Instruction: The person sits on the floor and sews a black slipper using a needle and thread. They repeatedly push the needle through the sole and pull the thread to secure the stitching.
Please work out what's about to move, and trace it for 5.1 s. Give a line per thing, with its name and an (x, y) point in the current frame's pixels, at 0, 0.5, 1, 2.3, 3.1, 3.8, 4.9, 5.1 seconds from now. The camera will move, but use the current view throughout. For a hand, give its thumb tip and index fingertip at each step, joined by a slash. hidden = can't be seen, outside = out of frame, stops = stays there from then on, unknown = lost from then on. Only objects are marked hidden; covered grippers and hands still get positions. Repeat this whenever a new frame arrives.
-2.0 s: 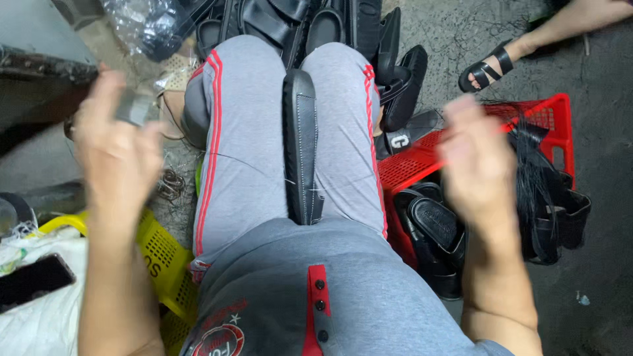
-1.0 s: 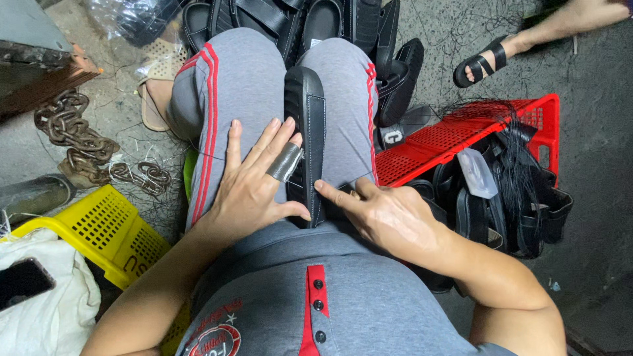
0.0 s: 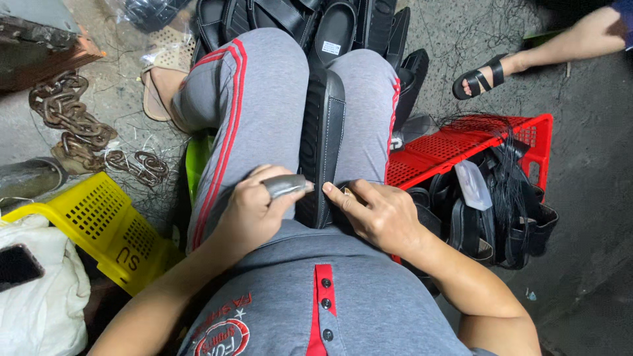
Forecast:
wooden-handled sewing awl: (345, 190) (369, 192) (361, 212) (525, 204) (358, 178) (362, 187) (349, 179) (351, 182)
sewing thread: (313, 188) (316, 185) (342, 191) (376, 200) (333, 124) (316, 178) (309, 177) (311, 191)
left hand: (305, 189)/(308, 188) (303, 186)/(286, 196) (292, 173)/(267, 185) (282, 215)/(258, 219) (336, 5)/(335, 52) (322, 206)/(319, 124) (299, 195)/(286, 186) (299, 214)/(283, 216)
right hand: (346, 197)/(325, 190) (364, 206)/(334, 185) (373, 224)/(356, 211) (521, 224)/(521, 192) (337, 189)/(338, 189) (359, 202)/(341, 179) (338, 194)/(328, 184) (341, 195)/(329, 184)

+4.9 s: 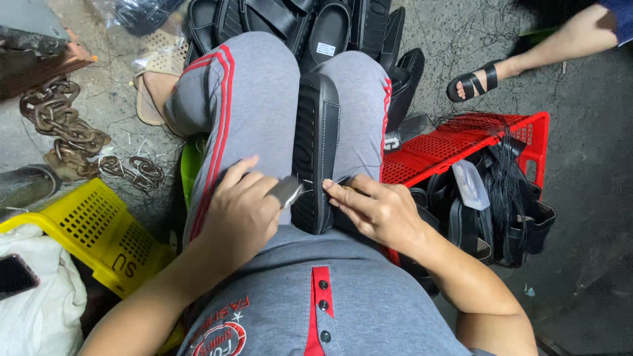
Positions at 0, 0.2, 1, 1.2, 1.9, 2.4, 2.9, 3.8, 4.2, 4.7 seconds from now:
wooden-handled sewing awl: (347, 185) (349, 188) (380, 190) (375, 172) (363, 201) (498, 192) (361, 209) (362, 187) (361, 187) (348, 178)
sewing thread: (307, 184) (308, 199) (341, 181) (341, 190) (354, 203) (391, 205) (342, 203) (315, 178) stops
left hand: (296, 202)/(283, 193) (296, 222)/(281, 224) (299, 188)/(282, 200) (285, 169)/(267, 184) (326, 217)/(303, 228) (293, 215)/(267, 219) (305, 154)/(312, 176) (283, 143)/(250, 108) (317, 212)/(314, 122) (317, 208)/(311, 114)
right hand: (336, 200)/(325, 191) (339, 201)/(327, 191) (401, 206)/(372, 187) (378, 195)/(362, 179) (372, 214)/(362, 202) (487, 198)/(473, 181) (351, 211)/(346, 207) (358, 204)/(338, 181) (358, 204)/(337, 180) (344, 191)/(327, 173)

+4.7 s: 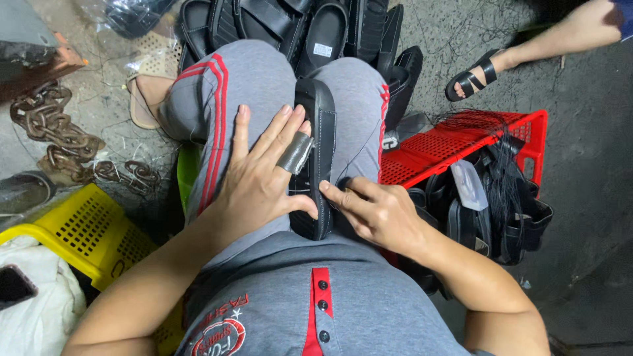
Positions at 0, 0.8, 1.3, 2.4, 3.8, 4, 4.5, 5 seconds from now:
wooden-handled sewing awl: (346, 189) (345, 199) (379, 197) (417, 209) (429, 250) (562, 237) (359, 216) (383, 192)
sewing thread: (351, 163) (308, 193) (338, 191) (352, 198) (354, 202) (382, 202) (321, 180) (264, 158)
left hand: (315, 219)/(308, 127) (296, 191)/(296, 193) (295, 186)/(278, 198) (282, 192)/(249, 208) (265, 216)/(253, 226) (269, 219)/(282, 228) (347, 73)/(340, 119) (234, 36)/(229, 55)
right hand: (342, 202)/(325, 185) (346, 205)/(324, 199) (403, 212)/(380, 192) (424, 234)/(412, 201) (426, 252)/(413, 243) (527, 242)/(542, 218) (335, 223)/(337, 222) (373, 201)/(366, 173)

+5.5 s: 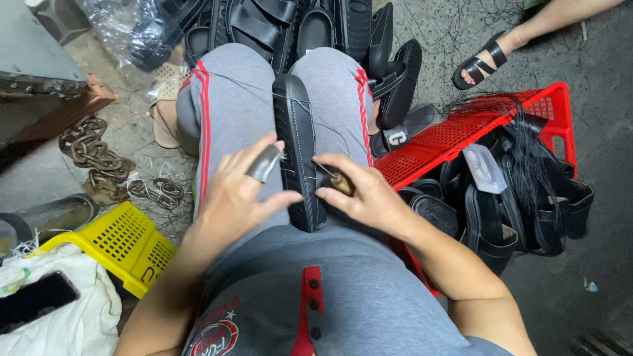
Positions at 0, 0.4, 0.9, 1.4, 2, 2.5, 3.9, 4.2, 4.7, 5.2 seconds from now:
wooden-handled sewing awl: (339, 181) (318, 187) (327, 204) (341, 193) (331, 187) (333, 186) (324, 182) (326, 181) (319, 173) (324, 181)
sewing thread: (312, 117) (312, 117) (312, 117) (312, 117) (312, 117) (312, 117) (312, 117) (309, 131) (305, 154) (302, 177)
left hand: (297, 198)/(278, 145) (295, 222)/(271, 150) (304, 229)/(287, 173) (292, 220)/(288, 165) (303, 216)/(290, 135) (302, 215)/(291, 133) (300, 208)/(282, 142) (302, 206)/(283, 143) (299, 201)/(281, 129) (286, 214)/(283, 213)
right hand: (319, 194)/(315, 160) (297, 199)/(300, 151) (304, 212)/(308, 170) (322, 201)/(319, 167) (329, 201)/(308, 181) (330, 201)/(305, 179) (319, 191)/(300, 184) (324, 194)/(303, 183) (316, 183)/(298, 177) (320, 187)/(301, 183)

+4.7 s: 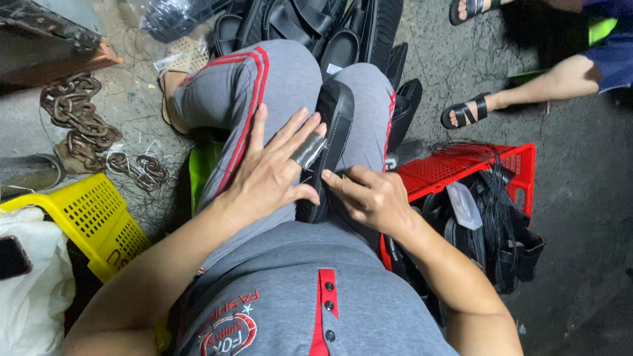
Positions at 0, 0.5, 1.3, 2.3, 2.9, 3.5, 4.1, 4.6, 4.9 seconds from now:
wooden-handled sewing awl: (344, 178) (350, 186) (379, 189) (356, 197) (442, 200) (551, 220) (362, 190) stops
sewing thread: (333, 178) (318, 186) (342, 189) (345, 188) (372, 191) (378, 195) (353, 133) (333, 160) (333, 160)
left hand: (320, 202)/(323, 129) (309, 212)/(305, 211) (307, 181)/(297, 189) (328, 207)/(308, 217) (304, 202)/(268, 210) (303, 152)/(311, 170) (371, 13)/(364, 53) (290, 100)/(269, 62) (317, 200)/(332, 121)
right hand: (339, 187)/(324, 179) (343, 192)/(328, 184) (390, 208)/(369, 187) (358, 207)/(350, 196) (444, 207)/(436, 194) (466, 218)/(516, 193) (337, 190)/(340, 192) (353, 201)/(346, 175) (357, 198)/(341, 174)

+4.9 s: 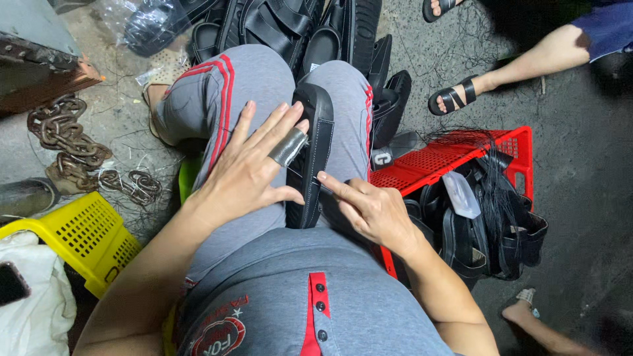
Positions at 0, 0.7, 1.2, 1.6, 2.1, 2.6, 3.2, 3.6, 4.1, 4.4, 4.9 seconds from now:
wooden-handled sewing awl: (344, 185) (335, 176) (336, 181) (337, 184) (347, 207) (351, 194) (474, 195) (341, 207) (342, 175) stops
sewing thread: (296, 173) (297, 182) (298, 187) (301, 177) (319, 185) (335, 192) (345, 207) (317, 190) (304, 116) (223, 105) (223, 105)
left hand: (301, 203)/(306, 123) (306, 199)/(306, 117) (291, 193)/(302, 188) (292, 181)/(285, 189) (281, 169)/(267, 180) (311, 211)/(285, 215) (273, 203)/(249, 215) (295, 156)/(303, 173) outside/(327, 19) (269, 58)/(232, 53) (300, 198)/(311, 114)
right hand: (342, 198)/(323, 175) (328, 188)/(317, 169) (331, 191)/(314, 180) (338, 187)/(314, 180) (368, 220)/(348, 203) (357, 209)/(347, 195) (483, 200)/(457, 174) (328, 208)/(326, 200) (318, 182)/(322, 184) (342, 196)/(332, 171) (342, 196)/(324, 172)

